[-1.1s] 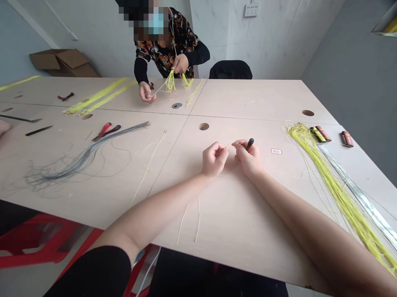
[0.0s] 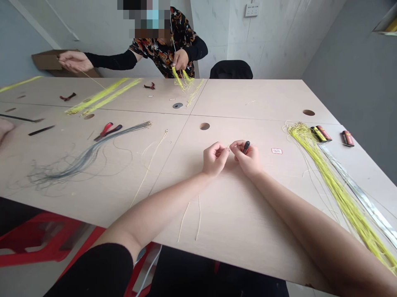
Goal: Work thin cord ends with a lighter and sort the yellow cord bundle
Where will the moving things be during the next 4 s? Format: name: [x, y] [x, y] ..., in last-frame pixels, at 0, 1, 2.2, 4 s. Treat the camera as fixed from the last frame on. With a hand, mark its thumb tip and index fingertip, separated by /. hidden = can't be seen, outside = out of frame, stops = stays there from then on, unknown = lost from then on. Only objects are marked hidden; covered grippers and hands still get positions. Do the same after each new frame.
thin yellow cord: [228, 148] [233, 149] [242, 150] hidden
left hand: [230, 149]/[223, 157] [233, 152]/[226, 160] [249, 186]/[238, 168] [254, 207]/[240, 172]
right hand: [230, 146]/[231, 149] [234, 142]/[235, 146] [241, 138]/[244, 145] unknown

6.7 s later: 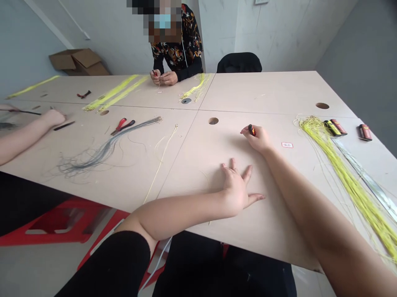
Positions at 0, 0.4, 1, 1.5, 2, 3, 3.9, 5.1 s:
black and orange lighter: [252, 130] [249, 133] [249, 133] [248, 134] [260, 129] [245, 138] [246, 135] [249, 131]
thin yellow cord: [161, 161] [161, 161] [161, 160] [161, 161] [235, 136] [234, 140] [236, 136] [237, 136]
left hand: [262, 198]/[250, 165] [257, 173]/[245, 168] [172, 134]/[176, 135] [177, 134]/[178, 136] [227, 137]/[232, 138] [230, 140]/[234, 142] [233, 140]/[234, 137] [235, 138]/[234, 142]
right hand: [243, 131]/[242, 135] [240, 135]/[241, 138] [241, 135]/[241, 139] [239, 136]/[241, 140] [246, 133]/[245, 135] [240, 144]/[239, 146] [240, 139]/[249, 140] [238, 136]/[240, 139]

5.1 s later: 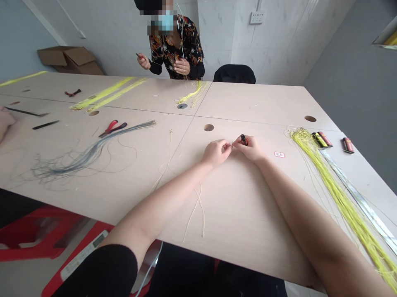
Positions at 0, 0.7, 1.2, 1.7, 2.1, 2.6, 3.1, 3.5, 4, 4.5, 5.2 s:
black and orange lighter: [244, 140] [243, 141] [243, 141] [241, 141] [247, 137] [233, 145] stops
thin yellow cord: [232, 145] [231, 146] [231, 146] [230, 146] [228, 142] [225, 138] [228, 140] stops
left hand: [230, 147]/[229, 150] [229, 147]/[228, 151] [229, 147]/[228, 151] [228, 148]/[226, 152] [228, 143]/[225, 149] [225, 138]/[222, 145] [228, 142]/[226, 148] stops

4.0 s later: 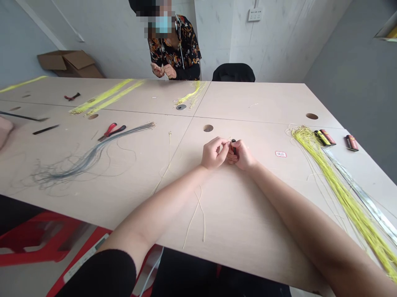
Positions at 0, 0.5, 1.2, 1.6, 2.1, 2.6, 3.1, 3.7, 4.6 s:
black and orange lighter: [233, 147] [233, 147] [234, 147] [242, 140] stops
right hand: [230, 144]/[235, 151] [229, 143]/[234, 150] [229, 143]/[234, 151] [229, 141]/[232, 144] [229, 139]/[230, 143] stops

